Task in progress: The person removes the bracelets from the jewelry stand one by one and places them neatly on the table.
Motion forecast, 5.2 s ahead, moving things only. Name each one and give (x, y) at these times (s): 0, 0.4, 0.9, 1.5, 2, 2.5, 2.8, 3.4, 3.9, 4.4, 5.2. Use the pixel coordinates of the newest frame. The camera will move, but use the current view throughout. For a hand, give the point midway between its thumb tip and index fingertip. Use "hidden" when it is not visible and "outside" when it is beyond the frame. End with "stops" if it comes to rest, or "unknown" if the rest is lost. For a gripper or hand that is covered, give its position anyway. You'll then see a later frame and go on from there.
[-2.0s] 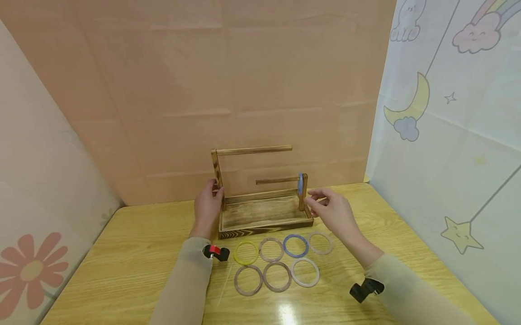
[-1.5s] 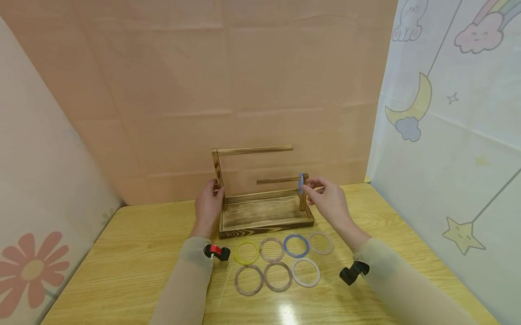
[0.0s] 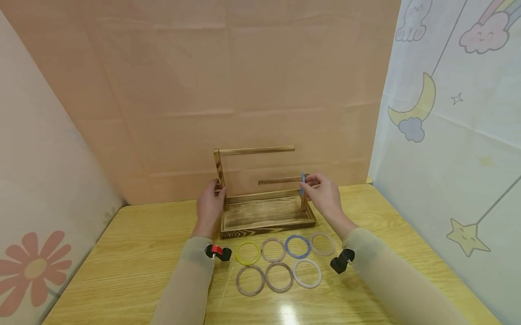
light blue bracelet: (303, 185) (303, 185) (304, 185) (303, 185) (299, 183) (293, 182) (288, 181) (278, 183) (272, 182) (269, 182) (268, 186)
right hand: (308, 184) (307, 184) (309, 184) (309, 184) (306, 183) (299, 182) (294, 181) (285, 181) (281, 181) stops

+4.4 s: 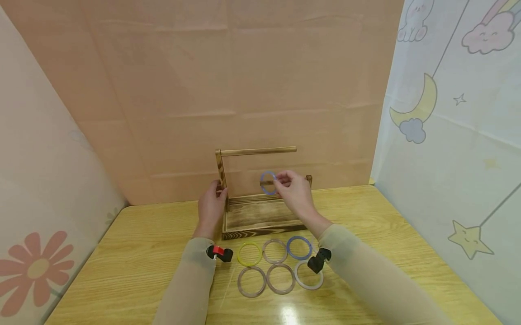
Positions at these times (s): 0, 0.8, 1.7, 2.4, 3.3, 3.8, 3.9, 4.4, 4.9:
light blue bracelet: (269, 182) (268, 187) (295, 210) (317, 229) (334, 244) (338, 251) (338, 252) (341, 259) (346, 268)
right hand: (278, 182) (280, 184) (309, 207) (331, 225) (348, 240) (351, 247) (352, 248) (354, 254) (358, 263)

